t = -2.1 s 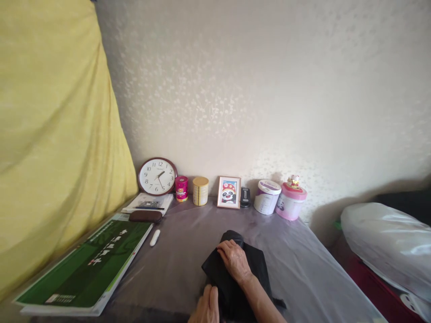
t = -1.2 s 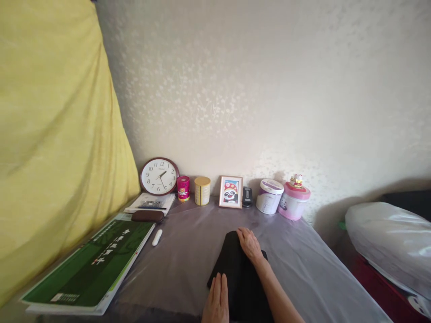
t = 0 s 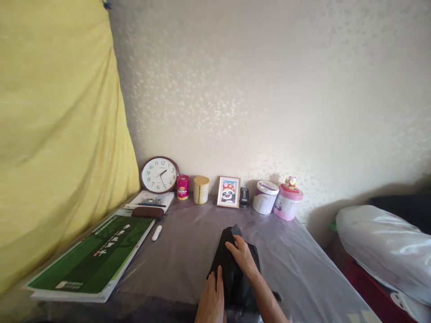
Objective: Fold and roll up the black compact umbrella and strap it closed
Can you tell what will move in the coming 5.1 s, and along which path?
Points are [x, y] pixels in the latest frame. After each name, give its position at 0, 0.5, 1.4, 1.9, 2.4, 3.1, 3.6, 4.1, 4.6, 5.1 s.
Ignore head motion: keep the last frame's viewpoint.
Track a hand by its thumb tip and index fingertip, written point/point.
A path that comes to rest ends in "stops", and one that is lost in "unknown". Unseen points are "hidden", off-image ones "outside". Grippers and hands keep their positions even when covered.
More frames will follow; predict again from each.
left hand: [212, 316]/[219, 268] [211, 311]/[214, 270] [215, 288]/[224, 269] [211, 292]/[221, 269] [214, 305]/[219, 266] [214, 308]/[219, 266] [213, 309]/[218, 266] [215, 305]/[216, 268] [215, 301]/[214, 268] [223, 302]/[231, 274]
right hand: [227, 242]/[227, 237] [219, 245]/[219, 243] [225, 247]/[220, 244] [232, 230]/[228, 228] unknown

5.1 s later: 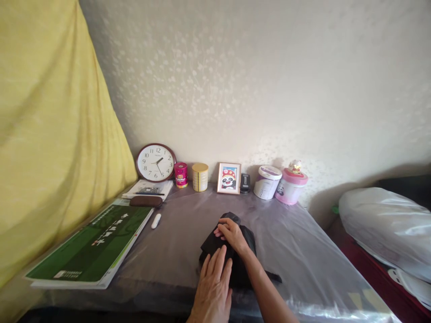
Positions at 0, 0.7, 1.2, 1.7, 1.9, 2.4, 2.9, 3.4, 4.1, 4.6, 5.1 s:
left hand: [224, 286]/[231, 260] [211, 285]/[220, 253] [212, 288]/[217, 251] [214, 281]/[215, 251] [215, 282]/[215, 250] [213, 283]/[214, 250] [213, 288]/[215, 252] [213, 285]/[213, 257] [211, 285]/[222, 251] [211, 289]/[219, 250] [212, 292]/[219, 250]
right hand: [219, 224]/[218, 222] [218, 230]/[213, 232] [230, 214]/[226, 213] [257, 232]/[255, 239] [253, 229]/[251, 237] [258, 232]/[257, 243] [235, 215]/[232, 217] [219, 221]/[221, 213] [218, 236]/[212, 235] [226, 214]/[222, 211] [229, 221]/[225, 215]

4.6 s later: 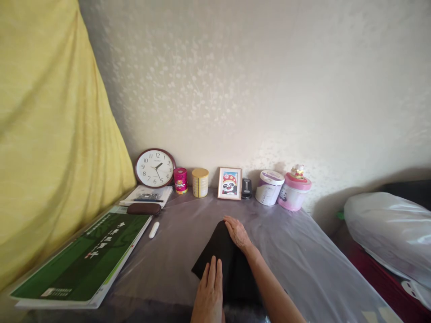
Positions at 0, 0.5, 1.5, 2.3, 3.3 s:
left hand: [212, 308]/[221, 263] [213, 311]/[220, 263] [208, 300]/[214, 257] [207, 309]/[215, 264] [213, 301]/[224, 263]
right hand: [227, 222]/[223, 219] [231, 230]/[227, 224] [254, 239]/[254, 245] [230, 223]/[229, 225] [218, 238]/[213, 236]

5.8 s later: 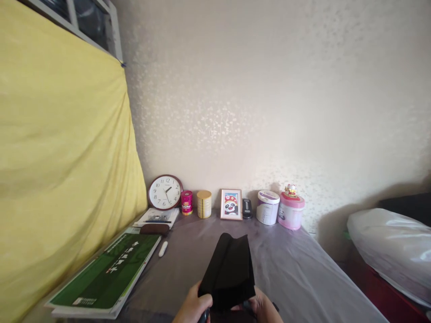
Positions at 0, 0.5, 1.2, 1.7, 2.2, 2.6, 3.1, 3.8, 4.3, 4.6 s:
black compact umbrella: [229, 270] [235, 274] [239, 281] [239, 282] [241, 282] [242, 283] [238, 281] [236, 282] stops
left hand: [212, 299]/[215, 288] [218, 313]/[219, 280] [219, 321]/[216, 283] outside/[216, 281] outside/[216, 281] outside/[216, 281] outside/[217, 280] outside/[216, 282] outside/[214, 288] outside/[213, 291]

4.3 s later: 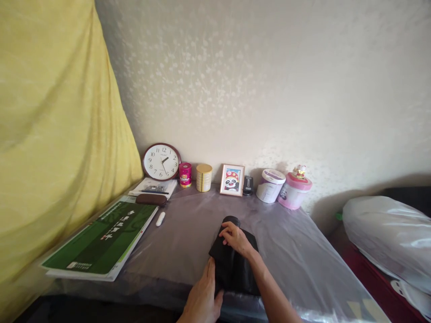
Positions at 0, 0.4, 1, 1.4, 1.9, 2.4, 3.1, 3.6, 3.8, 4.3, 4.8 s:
left hand: [216, 292]/[212, 258] [217, 290]/[211, 261] [220, 285]/[222, 256] [221, 288]/[220, 254] [214, 292]/[220, 254] [215, 293]/[221, 254] [216, 294]/[221, 254] [215, 294]/[221, 257] [215, 293]/[218, 258] [215, 293]/[217, 256] [215, 291]/[215, 259]
right hand: [225, 234]/[220, 226] [224, 255]/[215, 235] [221, 244]/[214, 243] [225, 226]/[218, 224] [249, 224]/[246, 222] [255, 239]/[253, 242] [242, 227]/[239, 228] [229, 226]/[230, 223] [226, 227]/[227, 224] [221, 234]/[218, 239] [223, 238]/[216, 236]

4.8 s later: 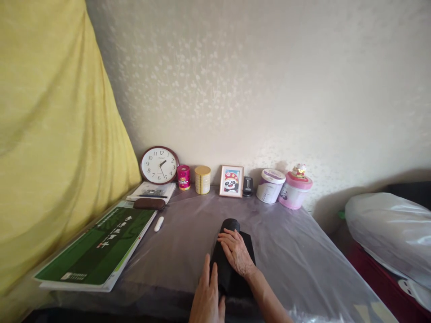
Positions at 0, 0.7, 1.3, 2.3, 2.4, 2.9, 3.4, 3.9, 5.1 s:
left hand: [217, 298]/[215, 264] [216, 293]/[214, 264] [215, 292]/[214, 262] [215, 289]/[212, 264] stops
right hand: [224, 242]/[216, 240] [253, 229]/[249, 230] [244, 240]/[245, 237] [229, 237]/[224, 231] [228, 241]/[222, 234] [221, 247]/[215, 245] [224, 235]/[218, 231] [250, 231]/[247, 229] [241, 241]/[234, 236]

